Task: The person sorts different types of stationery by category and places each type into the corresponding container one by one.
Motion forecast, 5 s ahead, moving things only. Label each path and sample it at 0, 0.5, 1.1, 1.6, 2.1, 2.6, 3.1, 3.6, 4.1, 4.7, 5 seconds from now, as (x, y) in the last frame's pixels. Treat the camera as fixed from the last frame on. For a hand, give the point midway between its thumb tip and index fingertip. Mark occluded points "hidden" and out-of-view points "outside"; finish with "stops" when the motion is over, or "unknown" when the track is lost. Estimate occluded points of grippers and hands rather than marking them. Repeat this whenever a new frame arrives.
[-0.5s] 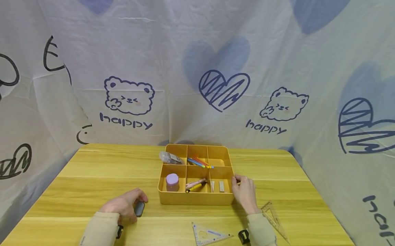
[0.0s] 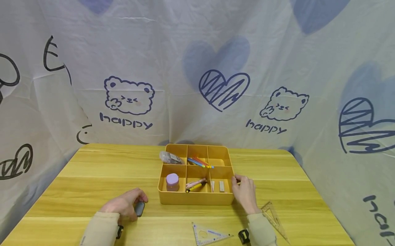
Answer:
dark gray oval eraser: (139, 208) (141, 208) (146, 203) (150, 199) (156, 196) (165, 193) (180, 188) (200, 186) (215, 184) (221, 188) (224, 190)
left hand: (142, 206) (144, 205) (150, 203) (156, 197) (161, 194) (170, 190) (183, 185) (202, 182) (215, 180) (219, 174) (187, 165)

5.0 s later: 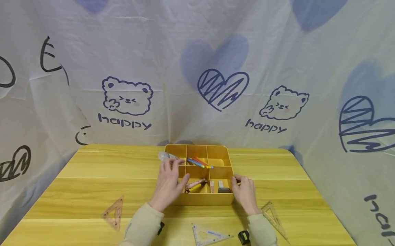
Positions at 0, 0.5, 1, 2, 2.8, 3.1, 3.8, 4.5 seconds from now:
left hand: (186, 165) (163, 166) (165, 165) unknown
right hand: (229, 174) (229, 174) (228, 174) (222, 218) (216, 230) stops

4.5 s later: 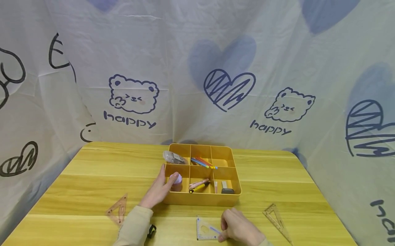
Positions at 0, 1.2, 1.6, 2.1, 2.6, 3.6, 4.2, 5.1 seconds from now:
clear set square with blue markings: (209, 231) (209, 221) (207, 220) (208, 221) (213, 217) (235, 182) (234, 156) (225, 159)
right hand: (218, 231) (212, 217) (208, 219) (207, 220) (212, 218) (234, 184) (235, 155) (224, 154)

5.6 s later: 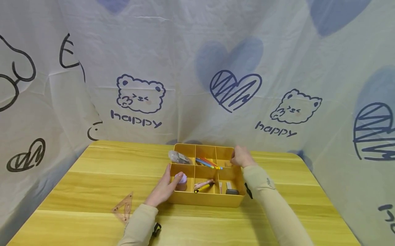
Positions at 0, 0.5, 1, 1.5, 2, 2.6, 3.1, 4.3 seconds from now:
narrow yellowish transparent set square: (278, 220) (278, 220) (278, 220) (278, 215) (274, 215) (271, 213) (268, 211) hidden
right hand: (229, 159) (234, 154) (256, 173) (267, 212) (265, 207) (266, 209) (264, 210) unknown

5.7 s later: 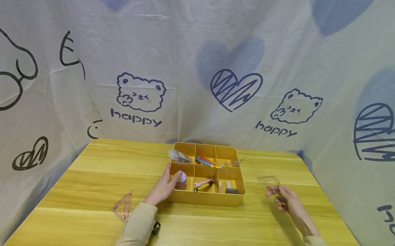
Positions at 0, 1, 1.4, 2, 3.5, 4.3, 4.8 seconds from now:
narrow yellowish transparent set square: (270, 182) (260, 168) (252, 162) (246, 156) (232, 160) (227, 162) (227, 162)
right hand: (267, 181) (260, 171) (252, 163) (245, 154) (233, 153) (238, 169) (235, 173)

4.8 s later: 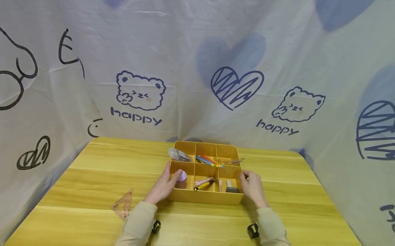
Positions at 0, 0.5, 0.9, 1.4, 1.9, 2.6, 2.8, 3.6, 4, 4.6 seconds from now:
pinkish-orange transparent set square: (123, 205) (123, 205) (123, 205) (123, 205) (123, 205) (128, 204) (128, 204) (137, 200) (141, 198) (146, 193)
left hand: (175, 163) (173, 162) (165, 165) (151, 174) (141, 187) (135, 197) (134, 199) (142, 197) (143, 197) (145, 189)

